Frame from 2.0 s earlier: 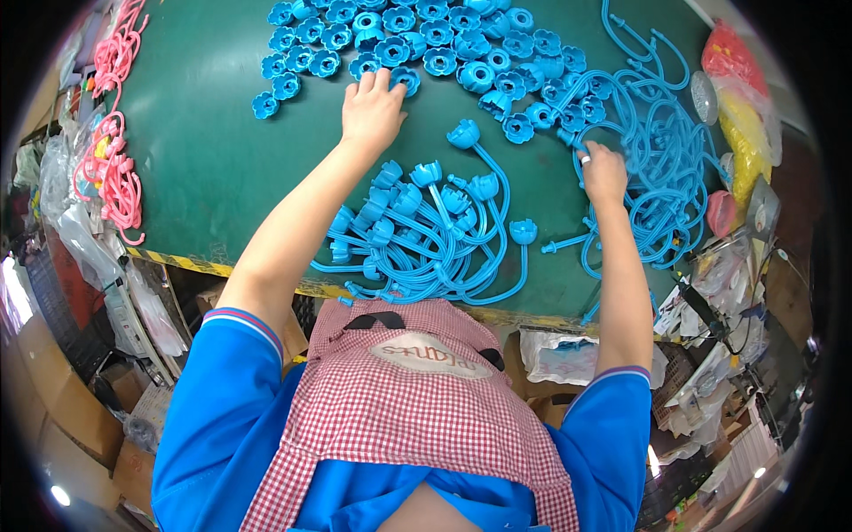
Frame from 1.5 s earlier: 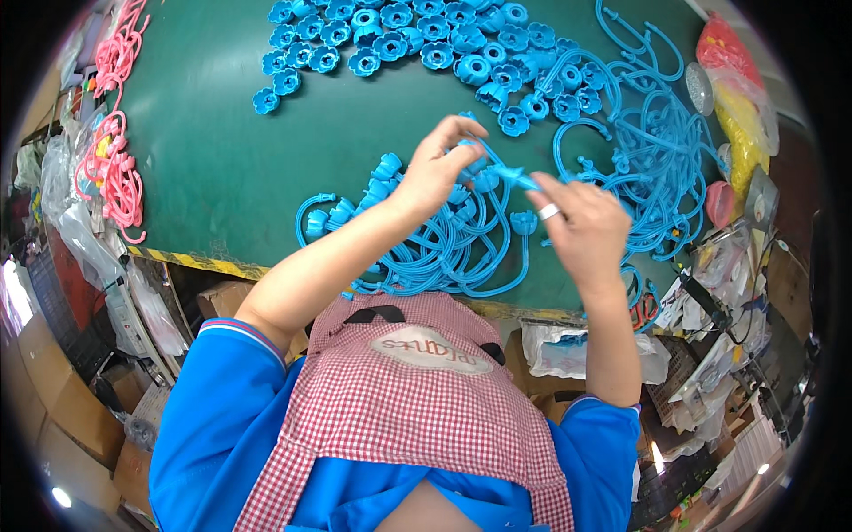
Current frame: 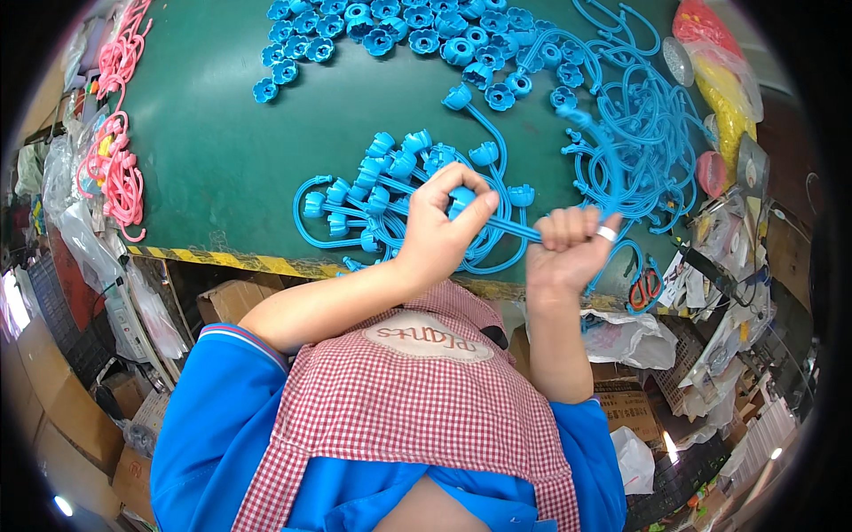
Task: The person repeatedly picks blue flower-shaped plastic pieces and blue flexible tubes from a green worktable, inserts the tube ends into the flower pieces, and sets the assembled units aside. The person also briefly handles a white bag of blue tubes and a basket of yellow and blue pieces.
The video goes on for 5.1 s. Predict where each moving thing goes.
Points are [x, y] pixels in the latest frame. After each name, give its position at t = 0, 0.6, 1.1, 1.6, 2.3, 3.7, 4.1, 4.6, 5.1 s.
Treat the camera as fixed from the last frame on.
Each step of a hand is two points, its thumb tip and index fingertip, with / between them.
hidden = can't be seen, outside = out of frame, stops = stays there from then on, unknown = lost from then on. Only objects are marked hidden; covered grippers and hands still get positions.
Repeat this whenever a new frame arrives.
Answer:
bunch of assembled blue flower stems: [399, 206] [399, 206] [343, 200] [302, 197] [156, 164] stops
blue plastic flower: hidden hidden hidden hidden hidden [478, 134] [484, 164] [493, 167] [439, 183]
curved blue tube: hidden hidden hidden hidden hidden hidden [636, 165] [638, 196] [574, 256]
left hand: [491, 197]/[482, 196] [325, 144]/[293, 98] [360, 49]/[333, 14] [286, 255]/[314, 228] [239, 60]/[238, 37] [390, 88]/[381, 58] [429, 161]/[434, 124] [478, 194]/[499, 175] [458, 169]/[440, 178]
right hand: [623, 213]/[588, 233] [449, 219]/[463, 171] unknown

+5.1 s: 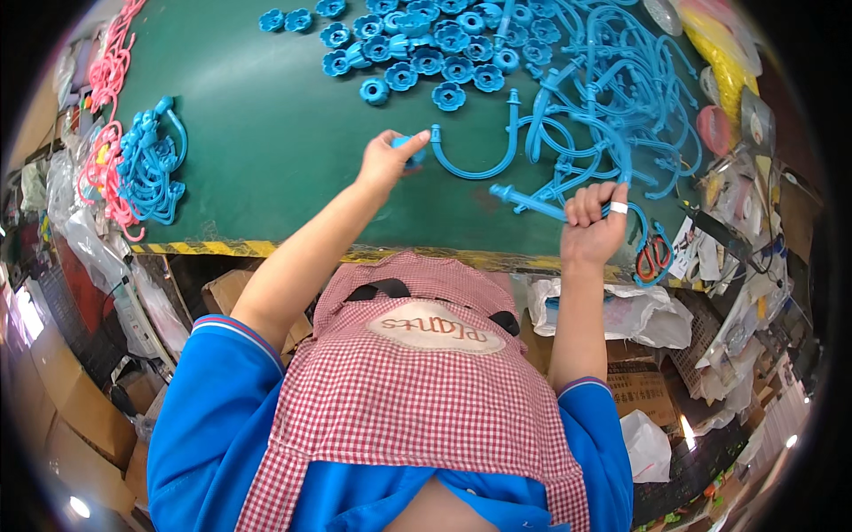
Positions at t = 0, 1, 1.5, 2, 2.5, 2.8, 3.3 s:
blue plastic flower: [410, 150] [360, 201] stops
curved blue tube: [559, 213] [409, 248] [409, 248] [409, 248] [409, 248] [409, 248] hidden
blue plastic flower: [374, 92] [374, 92] [387, 110] [382, 112] [355, 177] [354, 175] [351, 170]
curved blue tube: [538, 120] [484, 103] [442, 91] [393, 117] [433, 156] [458, 169] [458, 169]
blue plastic flower: [449, 96] [449, 96] [449, 96] [449, 96] [449, 96] [451, 109] [411, 140]
curved blue tube: [479, 174] [479, 174] [479, 174] [479, 174] [501, 175] [524, 127] [465, 167]
left hand: [427, 134]/[413, 147] [386, 118]/[374, 90] [396, 128]/[387, 101] [394, 129]/[388, 105] [385, 176]/[383, 157] [450, 131]/[448, 118] [413, 119]/[433, 126]
right hand: [627, 183]/[601, 198] [479, 128]/[489, 100] [443, 110]/[446, 109] [408, 127]/[410, 126] [482, 122]/[491, 119] [499, 128]/[505, 123] [454, 160]/[461, 156]

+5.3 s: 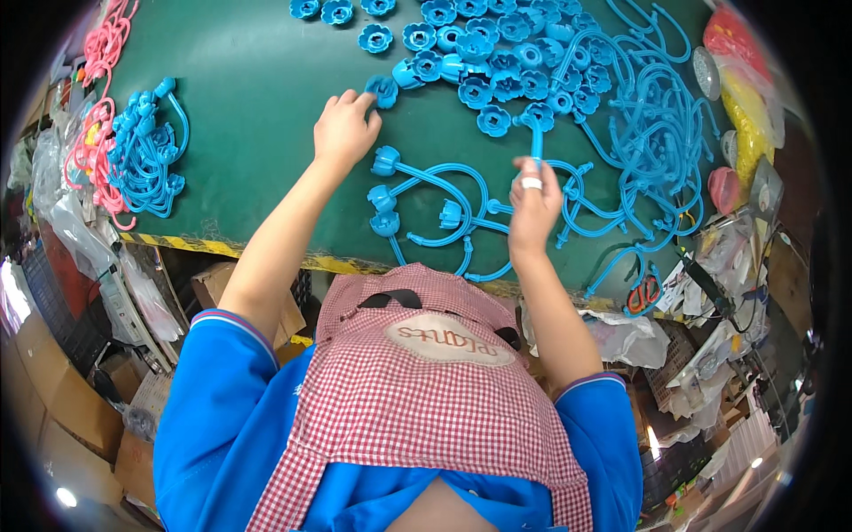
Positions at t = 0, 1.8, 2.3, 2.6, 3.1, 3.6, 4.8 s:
blue plastic flower: [494, 121] [471, 166] [447, 204] hidden hidden hidden hidden
curved blue tube: hidden [602, 249] [532, 268] hidden hidden hidden hidden
blue plastic flower: hidden [497, 126] [497, 126] [497, 126] [488, 174] [473, 208] [491, 204]
curved blue tube: hidden hidden [594, 193] [582, 206] [572, 211] [511, 251] [622, 264]
left hand: [376, 113]/[372, 83] [471, 138]/[466, 135] [467, 203]/[458, 207] [469, 178]/[468, 163] [492, 151]/[495, 151] [496, 194]/[497, 203] [495, 150]/[512, 159]
right hand: [523, 156]/[508, 154] [620, 217]/[617, 233] [588, 219]/[565, 240] [582, 206]/[595, 197] [565, 217]/[573, 207] [493, 229]/[488, 226] [669, 264]/[625, 271]

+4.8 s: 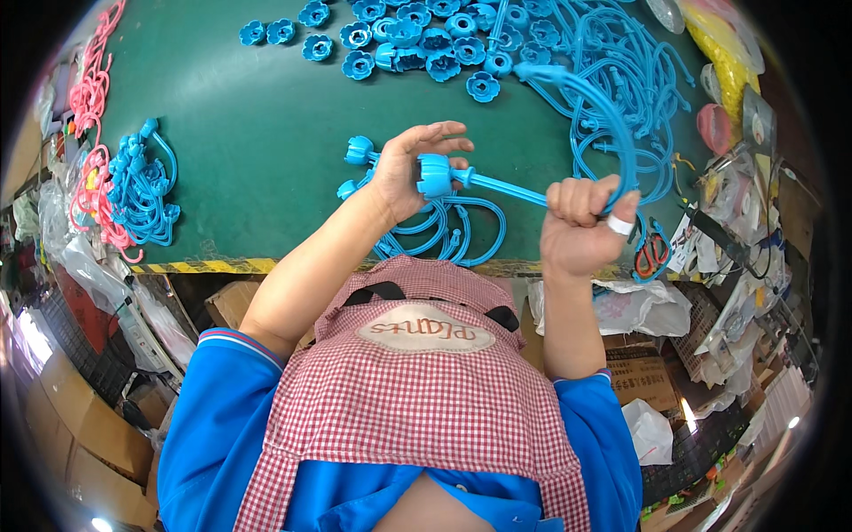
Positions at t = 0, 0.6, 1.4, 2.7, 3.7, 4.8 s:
blue plastic flower: [434, 174] [381, 163] hidden hidden hidden hidden
curved blue tube: [586, 206] [437, 198] hidden hidden hidden hidden
blue plastic flower: [357, 65] [357, 65] [474, 172] hidden hidden hidden
curved blue tube: hidden [580, 148] [601, 169] hidden hidden hidden
blue plastic flower: hidden hidden [387, 58] [377, 90] hidden hidden
blue plastic flower: hidden hidden [443, 71] [443, 71] [442, 66] [409, 183]
curved blue tube: hidden hidden hidden hidden [599, 195] [450, 221]
left hand: [434, 122]/[459, 129] [404, 192]/[405, 184] [485, 142]/[490, 147] [387, 98]/[378, 79] [429, 87]/[442, 76] [420, 186]/[414, 160]
right hand: [644, 195]/[596, 214] [564, 151]/[589, 142] [639, 164]/[588, 187] [591, 158]/[581, 144] [598, 189]/[586, 188] [581, 141]/[594, 143]

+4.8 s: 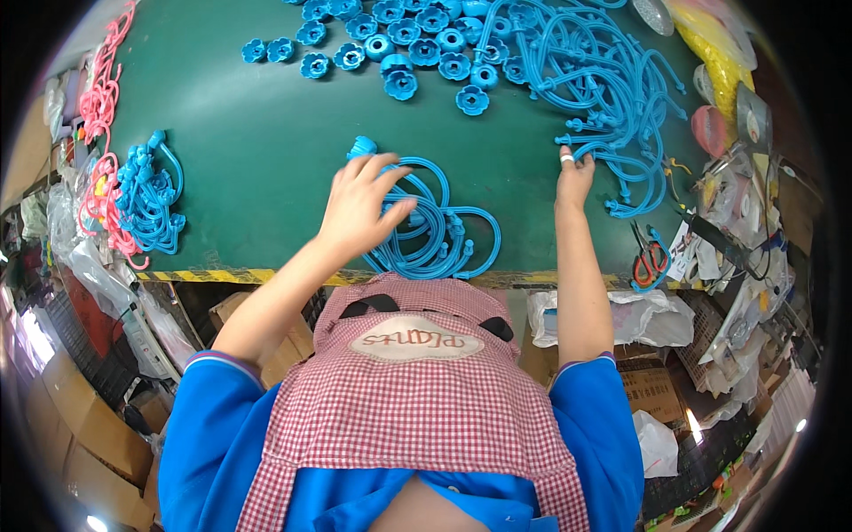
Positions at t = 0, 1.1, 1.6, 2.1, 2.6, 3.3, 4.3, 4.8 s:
blue plastic flower: [399, 85] [380, 176] hidden hidden hidden hidden hidden hidden
curved blue tube: [583, 152] [501, 195] [469, 203] hidden hidden hidden hidden hidden
blue plastic flower: [471, 100] [471, 100] [463, 103] [435, 144] [435, 147] hidden hidden hidden
curved blue tube: hidden [571, 174] [539, 156] [511, 177] [472, 208] hidden hidden hidden
blue plastic flower: hidden [380, 63] [380, 63] [380, 63] [380, 63] [408, 123] [403, 179] hidden
curved blue tube: hidden [601, 159] [601, 159] [601, 159] [621, 171] [506, 179] [512, 206] hidden
left hand: [406, 199]/[399, 175] [399, 154]/[409, 163] [444, 116]/[451, 110] [448, 119]/[452, 121] [389, 178]/[381, 169] [403, 107]/[428, 106] [414, 134]/[429, 163] [426, 171]/[420, 155]
right hand: [567, 145]/[582, 146] [537, 200]/[507, 232] [531, 163]/[529, 145] [491, 172]/[495, 162] [624, 153]/[648, 162] [490, 180]/[492, 168] [496, 210]/[497, 200] [527, 100]/[544, 87]

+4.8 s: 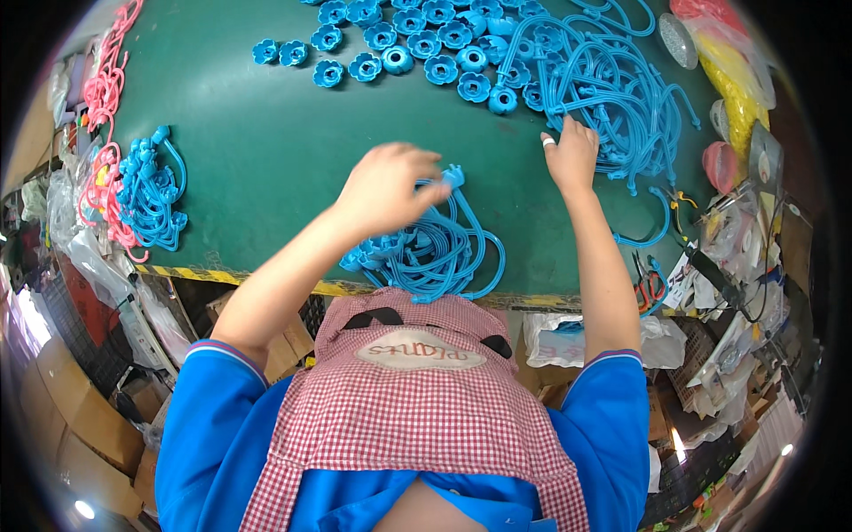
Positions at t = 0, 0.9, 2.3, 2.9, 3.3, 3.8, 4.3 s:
blue plastic flower: [474, 86] [470, 169] hidden hidden hidden hidden hidden
curved blue tube: [572, 126] [596, 240] hidden hidden hidden hidden hidden
blue plastic flower: [441, 69] [441, 69] [458, 177] [458, 190] hidden hidden hidden
curved blue tube: hidden [551, 186] [526, 202] hidden hidden hidden hidden
blue plastic flower: [365, 66] [365, 66] [365, 66] [365, 66] [431, 132] [428, 201] hidden
curved blue tube: hidden hidden [577, 134] [581, 132] [532, 164] hidden hidden
blue plastic flower: [397, 60] [397, 60] [397, 60] [397, 60] [397, 60] [397, 60] [394, 91]
curved blue tube: hidden hidden hidden hidden hidden [577, 88] [579, 107]
left hand: [440, 198]/[435, 178] [479, 137]/[486, 147] [454, 137]/[476, 149] [392, 126]/[385, 116] [433, 107]/[428, 114] [411, 117]/[395, 121] [410, 96]/[386, 72]
right hand: [546, 127]/[564, 115] [650, 228]/[624, 254] [520, 197]/[527, 192] [588, 153]/[585, 122] [524, 165]/[525, 151] [558, 89]/[583, 79] [571, 87]/[562, 94]

